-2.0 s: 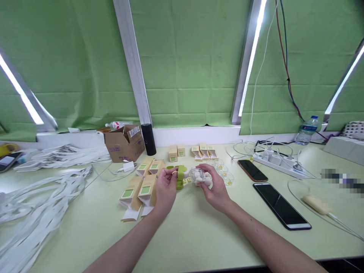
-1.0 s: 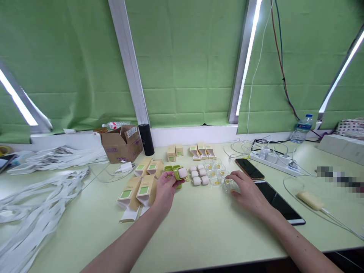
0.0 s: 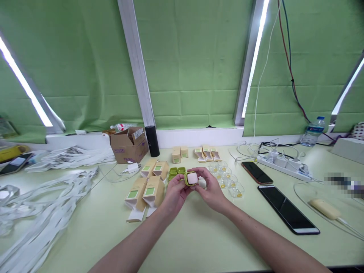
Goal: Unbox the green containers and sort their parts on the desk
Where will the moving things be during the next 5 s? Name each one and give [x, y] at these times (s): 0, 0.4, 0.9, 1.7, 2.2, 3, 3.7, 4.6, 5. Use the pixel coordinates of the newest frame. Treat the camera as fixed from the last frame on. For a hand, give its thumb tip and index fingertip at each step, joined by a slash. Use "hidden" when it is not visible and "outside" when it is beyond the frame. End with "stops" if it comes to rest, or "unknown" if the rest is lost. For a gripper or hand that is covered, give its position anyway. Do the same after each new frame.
green square lid: [189, 179] [197, 179] [197, 179] [197, 177] [196, 177] [198, 181] [198, 179] [201, 173] [209, 167]
white rounded insert: [192, 178] [197, 177] [193, 181] [194, 181] [196, 183] [193, 181] [193, 179] [180, 169] [189, 177]
small yellow pull loop: hidden [191, 182] [204, 178] hidden hidden hidden hidden hidden hidden
left hand: [191, 180]/[187, 178] [193, 180]/[189, 178] [193, 187]/[196, 178] [193, 185]/[198, 175] [194, 186]/[199, 178] [193, 185]/[195, 175] [190, 183]/[194, 175] [178, 170]/[178, 165] [191, 180]/[187, 170]
right hand: [193, 186]/[191, 172] [197, 185]/[199, 173] [198, 186]/[199, 172] [198, 181]/[193, 171] [199, 182]/[191, 177] [201, 188]/[194, 172] [199, 185]/[194, 172] [203, 178]/[202, 168] [209, 172]/[211, 161]

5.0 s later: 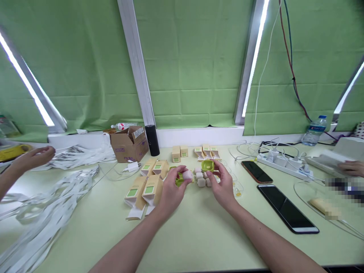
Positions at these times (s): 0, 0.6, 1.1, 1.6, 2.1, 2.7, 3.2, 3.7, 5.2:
green square lid: [208, 165] [206, 166] [205, 167] [198, 175] [194, 175] [195, 178] stops
white rounded insert: [187, 175] [202, 190] [203, 192] stops
left hand: [190, 178]/[186, 168] [202, 195]/[203, 191] [204, 196]/[204, 194] [190, 182]/[191, 174] [189, 181]/[191, 174] [189, 179]/[188, 185] [191, 180]/[189, 189] [190, 182]/[190, 175] [191, 182]/[191, 184]
right hand: [208, 171]/[210, 160] [207, 172]/[209, 161] [206, 173]/[207, 161] [200, 181]/[201, 170] [197, 188]/[199, 169] [196, 188]/[197, 173] [197, 188]/[197, 173] [197, 187]/[197, 173] [197, 187]/[194, 173]

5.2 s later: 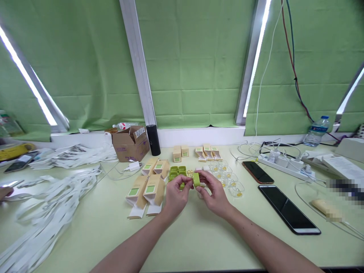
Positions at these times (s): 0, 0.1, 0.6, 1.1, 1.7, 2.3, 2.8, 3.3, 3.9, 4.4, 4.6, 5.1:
left hand: [192, 182]/[192, 183] [192, 181]/[192, 181] [193, 182]/[192, 170] [196, 185]/[195, 173] [196, 188]/[199, 177] [196, 187]/[198, 176] [195, 186]/[197, 175] [195, 186]/[197, 175] [195, 185]/[196, 175] [194, 185]/[196, 174] [194, 185]/[196, 174] [191, 180]/[190, 170]
right hand: [198, 187]/[195, 173] [197, 187]/[195, 172] [199, 184]/[199, 168] [201, 185]/[197, 176] [203, 181]/[196, 182] [204, 180]/[199, 185] [204, 180]/[200, 186] [204, 181]/[200, 187] [205, 181]/[201, 186] stops

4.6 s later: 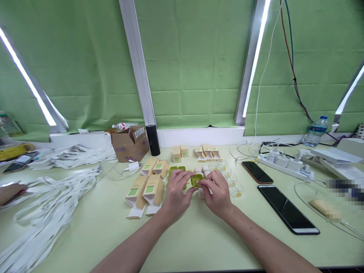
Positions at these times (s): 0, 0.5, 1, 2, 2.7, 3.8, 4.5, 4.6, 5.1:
green square lid: [196, 180] [191, 176] [180, 167] [172, 166] [180, 185] [182, 192] stops
small yellow pull loop: hidden [198, 179] [195, 182] [193, 181] [192, 187] stops
left hand: [194, 185]/[195, 174] [190, 180]/[189, 170] [180, 170]/[177, 167] [171, 166]/[173, 170] [179, 189]/[179, 196] [179, 196]/[176, 206] [179, 197]/[175, 206] [179, 197]/[174, 206] [178, 182]/[179, 187]
right hand: [204, 182]/[200, 186] [205, 181]/[200, 184] [200, 182]/[197, 186] [200, 182]/[197, 185] [207, 181]/[204, 185] [205, 198]/[204, 190] [208, 195]/[204, 188] [208, 195]/[204, 187] [205, 189]/[203, 188]

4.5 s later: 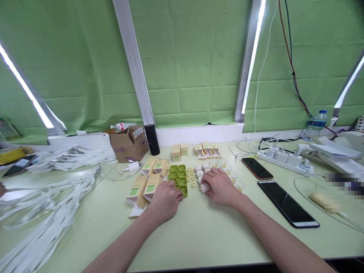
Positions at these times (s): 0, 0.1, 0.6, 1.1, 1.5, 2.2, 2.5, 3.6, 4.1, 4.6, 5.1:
small tan carton with green label: [184, 150] [184, 150] [184, 150] [184, 150] [184, 150] [186, 151] [189, 145] [195, 179] [194, 174] [185, 176] [191, 176]
left hand: [180, 195]/[176, 205] [180, 195]/[175, 204] [178, 181]/[180, 186] [179, 154]/[181, 149] [183, 157]/[184, 145] [185, 154]/[188, 146] [188, 150]/[188, 140] [188, 173]/[181, 173] [193, 177]/[188, 166] [190, 179]/[183, 167] [192, 183]/[189, 173]
right hand: [209, 193]/[205, 185] [209, 193]/[205, 184] [206, 187]/[204, 186] [196, 196]/[193, 201] [194, 205]/[195, 206] [195, 204]/[192, 203] [204, 187]/[200, 185] [195, 193]/[200, 171] [202, 180]/[209, 165] [210, 169]/[207, 166] [205, 181]/[202, 171]

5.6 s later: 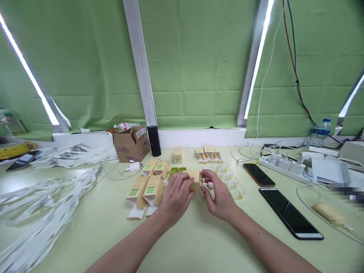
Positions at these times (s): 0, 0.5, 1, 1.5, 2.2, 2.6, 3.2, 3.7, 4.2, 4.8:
small tan carton with green label: [193, 180] [195, 182] [196, 180] [197, 181] [195, 181] [193, 179] [191, 181] [189, 179] [186, 170] [182, 166]
clear container with green lid: hidden hidden hidden hidden [194, 179] [194, 179] [198, 178] [201, 178] [207, 184] [195, 213]
left hand: [190, 188]/[195, 181] [192, 189]/[198, 182] [191, 189]/[194, 178] [191, 189]/[195, 179] [190, 188]/[193, 169] [188, 187]/[191, 168] [191, 188]/[200, 174] [188, 186]/[195, 170] [181, 179]/[182, 162] [177, 170]/[176, 160]
right hand: [205, 188]/[201, 173] [205, 190]/[202, 174] [207, 184]/[209, 171] [215, 173]/[219, 165] [214, 184]/[203, 176] [211, 182]/[203, 177] [202, 182]/[201, 183] [209, 177]/[209, 180] [215, 175]/[215, 178] [199, 205]/[199, 207]

